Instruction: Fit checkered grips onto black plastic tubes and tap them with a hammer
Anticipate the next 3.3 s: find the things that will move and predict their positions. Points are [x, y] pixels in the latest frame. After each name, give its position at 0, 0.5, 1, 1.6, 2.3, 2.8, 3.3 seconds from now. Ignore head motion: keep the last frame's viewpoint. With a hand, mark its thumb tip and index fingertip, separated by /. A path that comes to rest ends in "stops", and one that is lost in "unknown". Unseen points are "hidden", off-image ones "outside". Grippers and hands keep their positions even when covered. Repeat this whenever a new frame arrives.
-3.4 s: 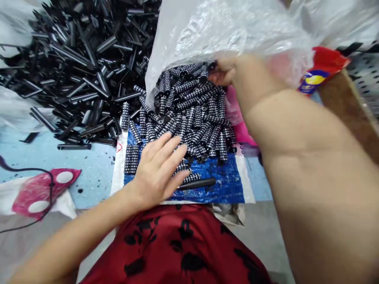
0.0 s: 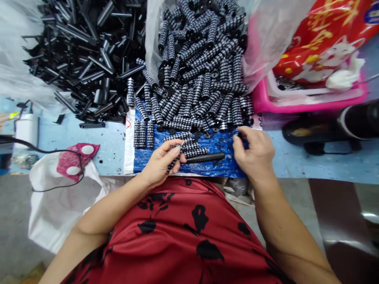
checkered grip roller: [174, 161] [177, 164] [175, 163] [153, 154] [150, 142] [147, 133] [147, 133]
left hand: [183, 147]/[183, 143] [183, 154]/[186, 151] [174, 158]/[179, 157] [128, 152]/[133, 146] [107, 145]/[110, 141] unknown
right hand: [233, 138]/[234, 131] [191, 142]/[187, 141] [183, 147]/[182, 145] [147, 169]/[138, 142] [129, 158]/[120, 134] [219, 51]/[213, 51] [206, 59]/[203, 64]

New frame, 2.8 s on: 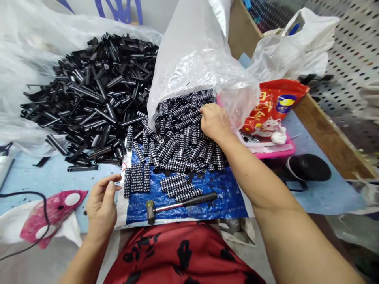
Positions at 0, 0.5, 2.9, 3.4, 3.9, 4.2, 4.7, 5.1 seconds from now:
checkered grip roller: hidden hidden hidden [173, 149] [176, 181] [177, 188] [187, 197] [202, 204]
right hand: [203, 116]/[198, 113] [194, 118]/[191, 120] [200, 109]/[201, 109] [182, 154]/[180, 151] [183, 192]/[183, 183] [191, 216]/[193, 201] [235, 167]/[232, 158] [223, 186]/[210, 179]

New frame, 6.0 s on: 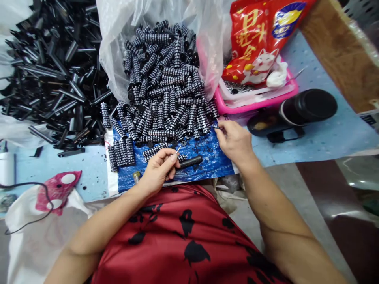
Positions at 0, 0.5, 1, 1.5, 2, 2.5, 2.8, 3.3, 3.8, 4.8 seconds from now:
checkered grip roller: [171, 164] [177, 168] [177, 168] [173, 167] [168, 163] [177, 168] [175, 168] [163, 163] [165, 167] [162, 171]
left hand: [180, 156]/[178, 157] [185, 161]/[185, 161] [185, 163]/[184, 163] [182, 162]/[179, 147] [171, 151]/[173, 149] [185, 161]/[185, 159] [182, 162]/[182, 161] [155, 148]/[166, 148] [165, 156]/[169, 151] [154, 166]/[161, 166]
right hand: [215, 129]/[215, 127] [192, 153]/[189, 149] [192, 157]/[189, 150] [186, 165]/[183, 159] [213, 129]/[214, 128] [189, 148]/[192, 148] [187, 156]/[189, 154] [186, 149]/[184, 145] [182, 151]/[183, 146] [160, 156]/[160, 154]

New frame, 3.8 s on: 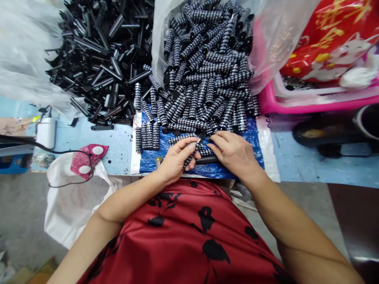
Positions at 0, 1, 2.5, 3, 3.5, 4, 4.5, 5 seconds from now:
checkered grip roller: [189, 157] [184, 160] [161, 135] stops
pink plastic basket: [320, 95] [320, 95] [320, 95] [320, 95] [320, 95] [320, 95] [324, 82] [321, 78]
red snack bag with cat print: [332, 43] [332, 43] [332, 43] [332, 43] [332, 43] [332, 43] outside outside
left hand: [200, 144]/[199, 141] [187, 152]/[189, 154] unknown
right hand: [211, 144]/[213, 139] [192, 143]/[189, 142] [233, 134]/[229, 131] [259, 115]/[257, 117] [254, 110]/[247, 110] [256, 115]/[254, 110] [254, 106]/[251, 100] [249, 101]/[261, 101]

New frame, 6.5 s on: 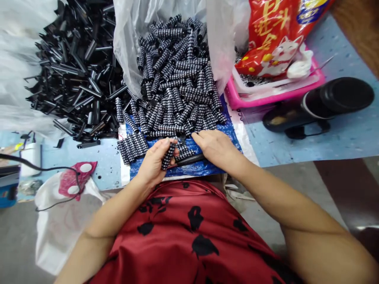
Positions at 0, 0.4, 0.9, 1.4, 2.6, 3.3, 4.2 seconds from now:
checkered grip roller: [168, 156] [169, 159] [177, 165] [175, 165] [149, 166] [150, 170] [148, 171]
small bunch of checkered grips: [182, 151] [182, 151] [182, 151] [182, 151] [182, 151] [163, 162] hidden
left hand: [172, 139]/[175, 142] [176, 147]/[179, 149] [187, 155]/[187, 159] [179, 155]/[176, 144] [156, 167]/[156, 158] [156, 171]/[158, 162] [151, 159]/[157, 155]
right hand: [201, 140]/[197, 140] [199, 142]/[194, 138] [191, 147]/[186, 144] [187, 156]/[179, 145] [197, 170]/[193, 164] [171, 154]/[167, 153] [185, 148]/[180, 142]

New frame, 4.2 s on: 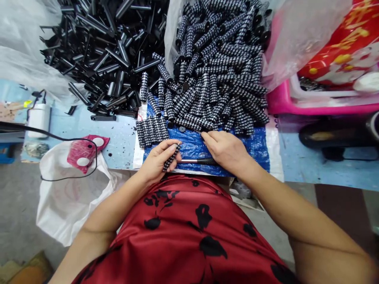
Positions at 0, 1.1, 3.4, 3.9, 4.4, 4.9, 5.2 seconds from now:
checkered grip roller: [171, 159] [182, 157] [172, 128] stops
checkered grip roller: hidden hidden hidden [178, 143] [157, 147] [165, 152] [170, 155]
left hand: [178, 146]/[179, 143] [185, 146]/[184, 152] [170, 138]/[181, 118] [181, 124]/[181, 126] [161, 131]/[162, 133] [168, 137]/[173, 139] [175, 140]/[180, 143]
right hand: [209, 142]/[204, 134] [188, 151]/[186, 142] unknown

